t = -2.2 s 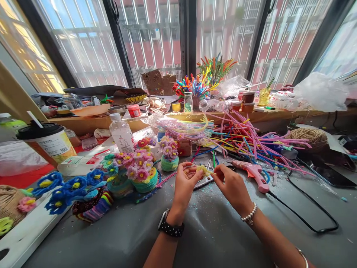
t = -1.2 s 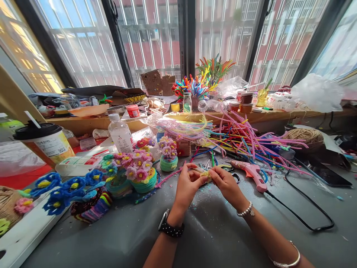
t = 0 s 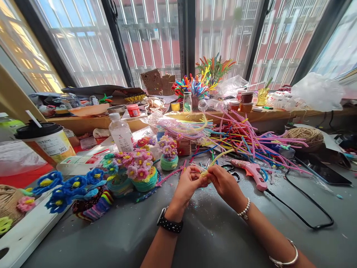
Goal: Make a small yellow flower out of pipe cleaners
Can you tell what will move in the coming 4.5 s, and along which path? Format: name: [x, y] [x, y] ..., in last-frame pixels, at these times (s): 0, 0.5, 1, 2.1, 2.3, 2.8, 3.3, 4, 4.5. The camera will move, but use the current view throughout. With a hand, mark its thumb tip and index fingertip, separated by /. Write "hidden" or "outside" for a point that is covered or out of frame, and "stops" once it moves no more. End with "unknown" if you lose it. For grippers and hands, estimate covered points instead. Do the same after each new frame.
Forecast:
yellow pipe cleaner flower: [204, 173] [204, 173] [190, 165] [190, 163] [191, 164] [194, 164] stops
small silver scissors: [206, 165] [206, 165] [206, 165] [204, 165] [204, 163] [210, 172] [209, 178] stops
left hand: [211, 177]/[200, 172] [210, 175]/[201, 169] [193, 166]/[189, 162] [182, 161]/[187, 159] [181, 161]/[186, 159] [195, 166]/[194, 161] stops
right hand: [209, 174]/[207, 177] [209, 173]/[208, 176] [214, 172]/[213, 174] [207, 165]/[209, 161] [206, 166]/[209, 163] [208, 176]/[215, 180] [202, 187]/[210, 187] [205, 182]/[214, 187] [203, 186]/[212, 188]

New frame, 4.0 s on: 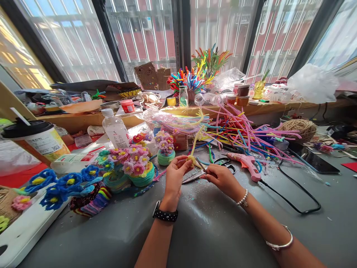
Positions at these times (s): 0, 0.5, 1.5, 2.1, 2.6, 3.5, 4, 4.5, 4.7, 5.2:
yellow pipe cleaner flower: [191, 160] [191, 160] [193, 161] [193, 162] [192, 161] [189, 160] [181, 157] [181, 156] [189, 158] [193, 159]
small silver scissors: [204, 169] [204, 171] [204, 171] [203, 170] [204, 171] [203, 167] [223, 155] [208, 163] [201, 171] [200, 171]
left hand: [192, 161]/[188, 158] [192, 160]/[188, 155] [193, 161]/[190, 158] [194, 162]/[192, 159] [193, 160]/[186, 156] [189, 159]/[182, 156] [184, 156]/[178, 150] [184, 157]/[178, 153] [190, 159]/[186, 156] [195, 161]/[193, 161]
right hand: [201, 175]/[210, 180] [199, 180]/[208, 181] [198, 179]/[209, 181] [199, 177]/[208, 181] [199, 180]/[211, 182] [200, 175]/[213, 181] [230, 154]/[224, 172] [207, 168]/[209, 180] [196, 179]/[203, 184] [194, 179]/[205, 185]

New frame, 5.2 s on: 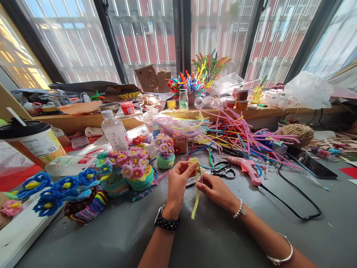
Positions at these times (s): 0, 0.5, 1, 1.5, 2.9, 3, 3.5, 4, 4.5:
yellow pipe cleaner flower: [194, 163] [193, 163] [190, 161] [189, 159] [194, 162] [194, 162] [196, 163] [194, 162] [203, 173]
small silver scissors: [201, 175] [201, 175] [200, 175] [201, 174] [202, 173] [202, 174] [202, 173] [204, 167] [215, 162]
left hand: [195, 165]/[193, 165] [196, 164]/[193, 166] [192, 163]/[189, 164] [190, 163]/[189, 160] [195, 165]/[193, 164] [196, 166]/[194, 165] [197, 166]/[195, 165] [195, 165]/[193, 165] [205, 173]/[202, 175]
right hand: [195, 183]/[205, 190] [195, 181]/[207, 189] [194, 181]/[208, 189] [195, 182]/[208, 189] [197, 182]/[205, 188] [197, 183]/[207, 189] [199, 180]/[205, 191] [200, 175]/[207, 187] [208, 168]/[215, 178]

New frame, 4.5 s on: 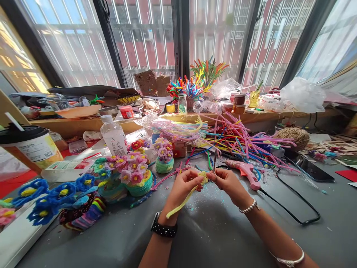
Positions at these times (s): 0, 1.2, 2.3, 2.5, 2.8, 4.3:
yellow pipe cleaner flower: [202, 177] [203, 175] [202, 177] [200, 174] [200, 172] [191, 165]
small silver scissors: [214, 166] [213, 167] [214, 168] [214, 168] [213, 169] [200, 179]
left hand: [205, 177]/[201, 179] [203, 174]/[204, 176] [205, 174]/[204, 178] [202, 172]/[201, 176] [202, 172]/[201, 172] [193, 168]/[190, 169]
right hand: [207, 173]/[215, 182] [206, 174]/[206, 178] [206, 173]/[208, 181] [203, 175]/[205, 182] [203, 176]/[203, 181] [195, 187]/[203, 200]

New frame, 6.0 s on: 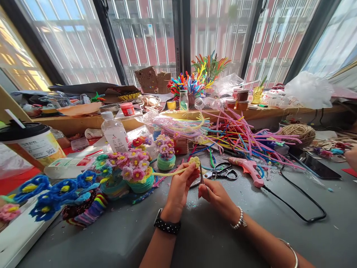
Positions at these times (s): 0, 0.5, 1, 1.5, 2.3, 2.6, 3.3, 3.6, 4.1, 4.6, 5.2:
small silver scissors: [202, 178] [201, 177] [203, 174] [203, 176] [204, 177] [203, 177] [206, 174] [206, 175] [206, 176] [210, 172] [205, 188]
left hand: [196, 166]/[194, 167] [194, 165]/[192, 166] [195, 165]/[192, 163] [196, 166]/[196, 165] [193, 166]/[192, 164] [194, 166]/[193, 164] [196, 166]/[191, 160] [194, 165]/[184, 159] [193, 165]/[184, 160] [191, 164]/[188, 162] [191, 165]/[189, 162]
right hand: [201, 185]/[201, 199] [199, 184]/[203, 197] [201, 183]/[203, 193] [198, 183]/[204, 194] [198, 185]/[210, 193] [197, 185]/[211, 192] [201, 183]/[216, 190] [200, 189]/[213, 189] [201, 185]/[216, 191] [208, 178]/[217, 186] [209, 186]/[210, 189]

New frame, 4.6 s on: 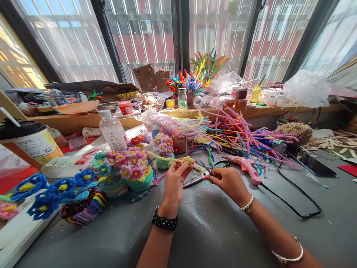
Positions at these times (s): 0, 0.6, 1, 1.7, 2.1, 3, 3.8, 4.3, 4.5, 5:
yellow pipe cleaner flower: [188, 161] [188, 161] [201, 170] [203, 171] [203, 171] [202, 170] [202, 170] [203, 169] [202, 169] [204, 172]
small silver scissors: [208, 170] [203, 186] stops
left hand: [189, 163]/[187, 161] [189, 163]/[187, 161] [205, 172]/[199, 168] [205, 172]/[202, 169] [206, 175]/[202, 171] [204, 173]/[203, 171] [204, 173]/[202, 171] [205, 171]/[203, 167] [205, 171]/[203, 167] [204, 174]/[208, 172]
right hand: [206, 176]/[215, 183] [207, 184]/[208, 187] [207, 171]/[205, 172] [208, 172]/[206, 173] [208, 173]/[206, 175] [206, 174]/[203, 171] [205, 173]/[205, 175] [207, 172]/[205, 170] [207, 173]/[204, 168] [208, 174]/[206, 173]

